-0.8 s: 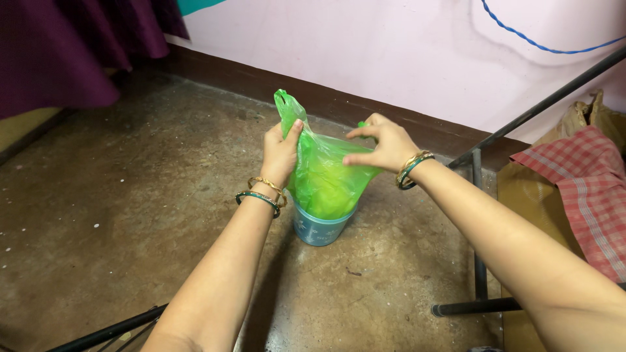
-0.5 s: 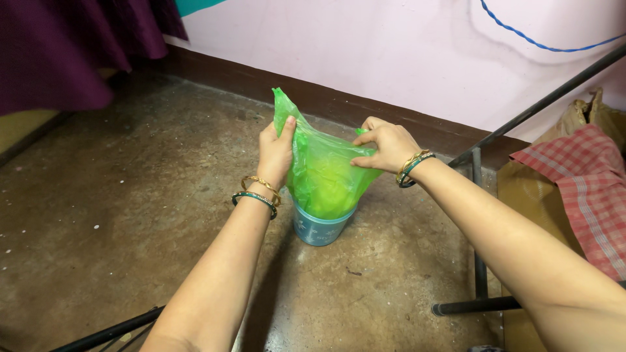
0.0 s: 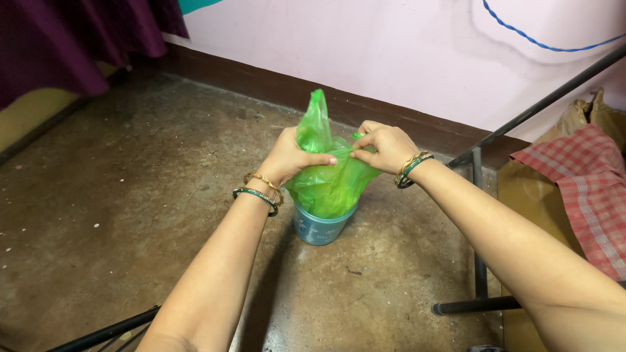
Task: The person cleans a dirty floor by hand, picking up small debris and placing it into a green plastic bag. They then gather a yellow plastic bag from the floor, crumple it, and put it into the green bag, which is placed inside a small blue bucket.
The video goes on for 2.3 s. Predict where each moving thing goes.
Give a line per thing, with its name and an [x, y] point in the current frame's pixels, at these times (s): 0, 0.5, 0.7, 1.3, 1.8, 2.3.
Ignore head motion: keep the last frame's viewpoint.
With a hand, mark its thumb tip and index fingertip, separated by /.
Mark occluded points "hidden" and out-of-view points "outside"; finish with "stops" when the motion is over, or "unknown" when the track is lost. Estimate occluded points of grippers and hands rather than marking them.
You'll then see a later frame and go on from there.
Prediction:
left hand: [333, 161]/[329, 131] [320, 132]/[318, 135] [317, 132]/[315, 137] [320, 137]/[322, 132] [319, 133]/[316, 131] [321, 133]/[325, 130]
right hand: [353, 156]/[355, 150] [355, 145]/[359, 146] [362, 134]/[362, 130] [364, 118]/[366, 98] [352, 150]/[353, 145] [345, 159]/[343, 144]

